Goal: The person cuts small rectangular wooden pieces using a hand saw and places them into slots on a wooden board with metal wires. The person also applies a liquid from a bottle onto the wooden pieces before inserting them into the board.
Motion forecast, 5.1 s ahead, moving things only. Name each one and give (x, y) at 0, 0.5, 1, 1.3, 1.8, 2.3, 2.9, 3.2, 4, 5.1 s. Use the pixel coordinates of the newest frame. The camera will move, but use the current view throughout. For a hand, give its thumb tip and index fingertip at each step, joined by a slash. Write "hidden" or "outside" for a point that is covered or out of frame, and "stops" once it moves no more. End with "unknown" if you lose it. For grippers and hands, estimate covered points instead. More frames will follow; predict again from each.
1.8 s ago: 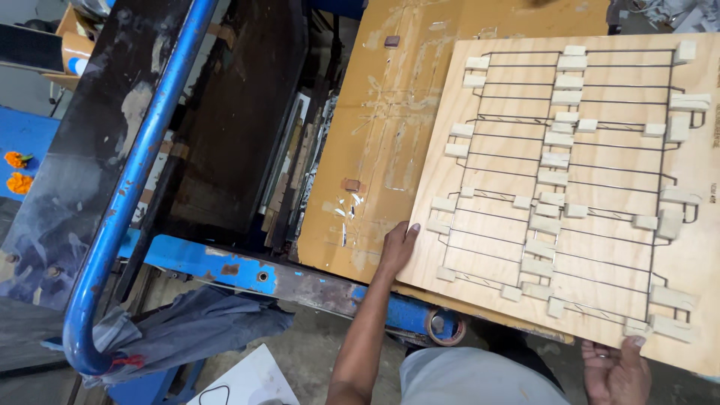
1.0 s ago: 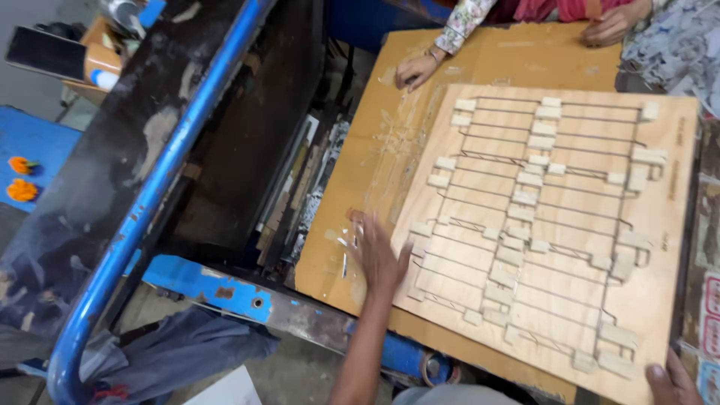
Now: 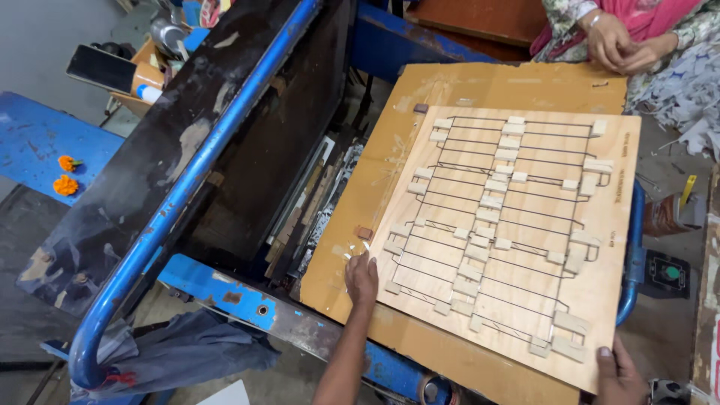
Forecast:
wooden die board with metal rules: (497, 225) (496, 221) (503, 181) (546, 189) stops
brown glue bottle with green cap: hidden hidden outside outside outside outside outside outside outside (700, 404)
left hand: (374, 259)/(367, 251) (374, 252)/(367, 247) (425, 257)/(416, 248) (530, 279)/(531, 266) outside outside outside outside/(707, 386) outside/(682, 383) outside/(653, 380)
right hand: (605, 347)/(612, 331) (598, 336)/(606, 317) outside outside outside outside outside outside outside outside

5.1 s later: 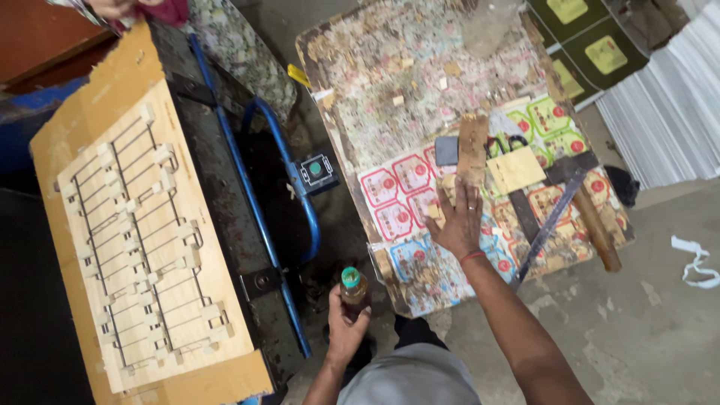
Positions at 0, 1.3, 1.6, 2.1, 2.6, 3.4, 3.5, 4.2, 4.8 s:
brown glue bottle with green cap: (353, 294) (408, 217) (428, 203) (439, 207) (480, 160) (474, 165) (473, 165) (452, 182) (440, 175)
small rectangular wooden piece: hidden hidden hidden hidden (401, 180) (433, 204) (431, 205) (424, 200) (373, 176)
pile of small wooden pieces: (450, 191) (389, 124) stops
left hand: (368, 307)/(349, 281) (409, 241)/(398, 217) (431, 225)/(416, 205) (390, 163)/(375, 149) (395, 187)/(396, 174) (427, 212)/(423, 200) (427, 210)/(423, 200) (425, 206)/(418, 199) (369, 180)/(362, 173)
right hand: (425, 223)/(439, 193) (436, 238)/(441, 220) (439, 252)/(438, 234) (442, 236)/(419, 223) (477, 157)/(480, 134) (518, 127)/(496, 130) (516, 127)/(496, 127) (475, 172)/(483, 149) (428, 180)/(442, 165)

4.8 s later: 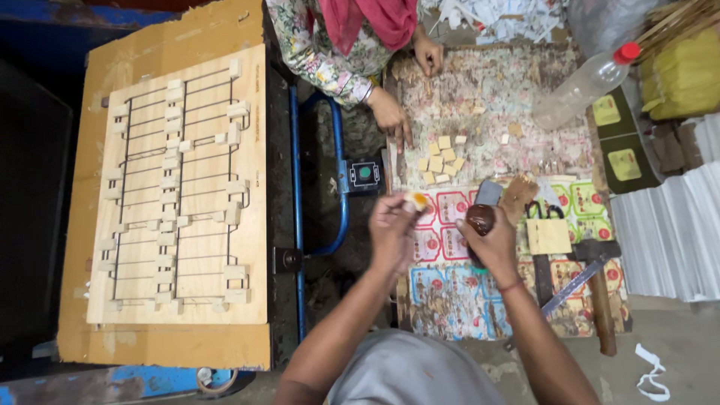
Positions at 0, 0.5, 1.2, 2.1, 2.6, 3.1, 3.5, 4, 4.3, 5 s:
brown glue bottle with green cap: (480, 223) (405, 175) (291, 101) stops
small rectangular wooden piece: (416, 202) (359, 264) (247, 330) hidden hidden hidden hidden hidden hidden hidden
small rectangular wooden piece: hidden hidden (311, 290) (246, 314) (268, 283) (271, 240) (237, 242) (230, 235) (236, 239) (247, 242)
left hand: (411, 205)/(406, 196) (355, 269)/(350, 258) (244, 343)/(240, 326) (226, 366)/(220, 359) (211, 315)/(199, 304) (169, 315)/(157, 301) (179, 292)/(169, 279) (191, 286)/(182, 275) stops
right hand: (459, 224)/(474, 214) (446, 186)/(448, 173) (330, 297)/(317, 268) (247, 322)/(243, 301) (280, 291)/(269, 284) (272, 253)/(271, 234) (241, 252)/(234, 242) (235, 246)/(224, 238) (238, 246)/(232, 237) (247, 251)/(246, 246)

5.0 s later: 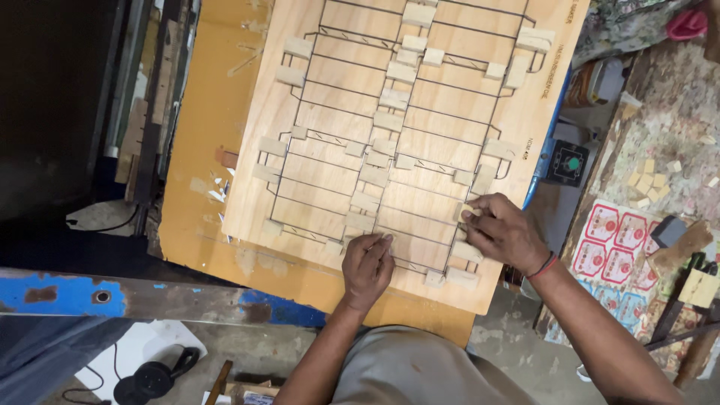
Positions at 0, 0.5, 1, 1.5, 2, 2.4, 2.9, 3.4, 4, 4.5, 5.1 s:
small rectangular wooden piece: hidden hidden (400, 233) (459, 227) (525, 133) (502, 109) (501, 105) (503, 101) (500, 109) (500, 110) (499, 97)
left hand: (385, 245)/(387, 234) (385, 246)/(387, 234) (394, 241)/(390, 216) (441, 227)/(440, 210) (436, 234)/(434, 219) (348, 242)/(344, 234) (350, 239)/(346, 232) (351, 240)/(348, 234) (353, 241)/(349, 236) (430, 169)/(430, 161) (474, 111)/(469, 113)
right hand: (465, 223)/(467, 218) (462, 223)/(464, 215) (463, 227)/(464, 217) (458, 236)/(472, 216) (501, 151)/(503, 133) (493, 132)/(494, 118) (492, 121)/(490, 111) (492, 125)/(489, 116) (489, 129)/(487, 118) (487, 130)/(490, 121) (497, 119)/(497, 112)

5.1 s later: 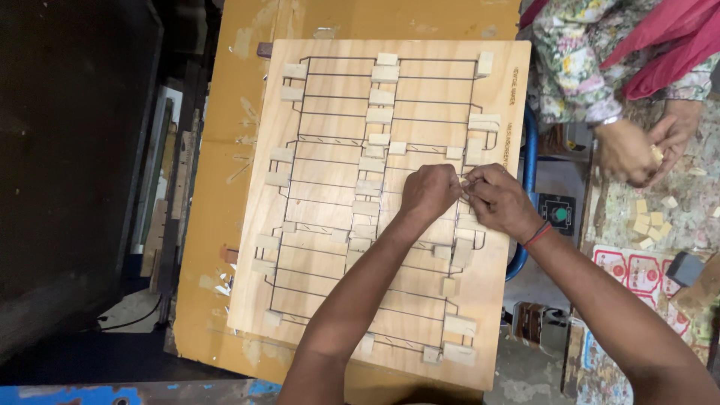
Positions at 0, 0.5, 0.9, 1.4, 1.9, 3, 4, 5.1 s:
small rectangular wooden piece: hidden hidden hidden hidden hidden (581, 291) (460, 358) (537, 239)
small rectangular wooden piece: hidden hidden hidden hidden hidden (587, 310) (429, 353) (348, 308)
left hand: (456, 190)/(452, 192) (450, 186)/(441, 185) (433, 248)/(434, 242) (553, 350)/(558, 341) (493, 288)/(488, 271) (586, 323)/(583, 295) (436, 372)/(422, 343) (340, 309)/(329, 290)
right hand: (477, 195)/(474, 190) (458, 201)/(459, 194) (569, 322)/(569, 313) (628, 331)/(622, 321) (597, 276)/(591, 267) (605, 295)/(589, 275) (477, 368)/(475, 339) (543, 229)/(541, 210)

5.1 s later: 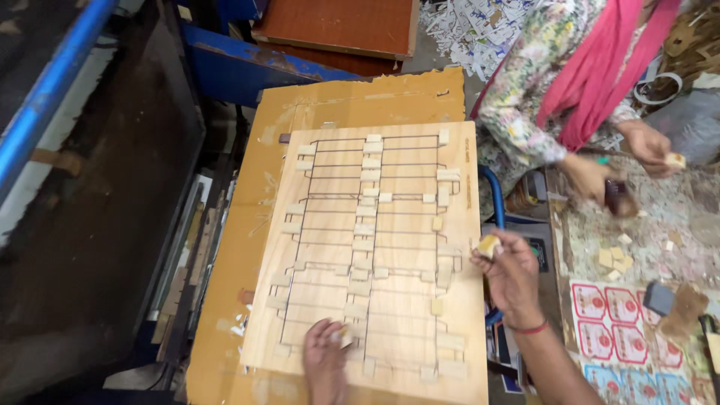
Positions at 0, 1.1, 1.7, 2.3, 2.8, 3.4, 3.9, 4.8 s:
small rectangular wooden piece: (487, 245) (426, 152) (426, 155) (427, 157) (426, 155) hidden hidden hidden
small rectangular wooden piece: (344, 336) (314, 317) (315, 316) (313, 314) (315, 306) (437, 362) outside (626, 403)
left hand: (337, 336)/(327, 322) (317, 320)/(304, 312) (319, 318)/(305, 309) (318, 316)/(304, 308) (319, 308)/(307, 299) (450, 388)/(426, 350) outside outside/(622, 382)
right hand: (489, 236)/(486, 223) (430, 160)/(427, 153) (433, 165)/(425, 158) (435, 162)/(428, 158) (436, 165)/(428, 160) (450, 371)/(458, 322) outside outside

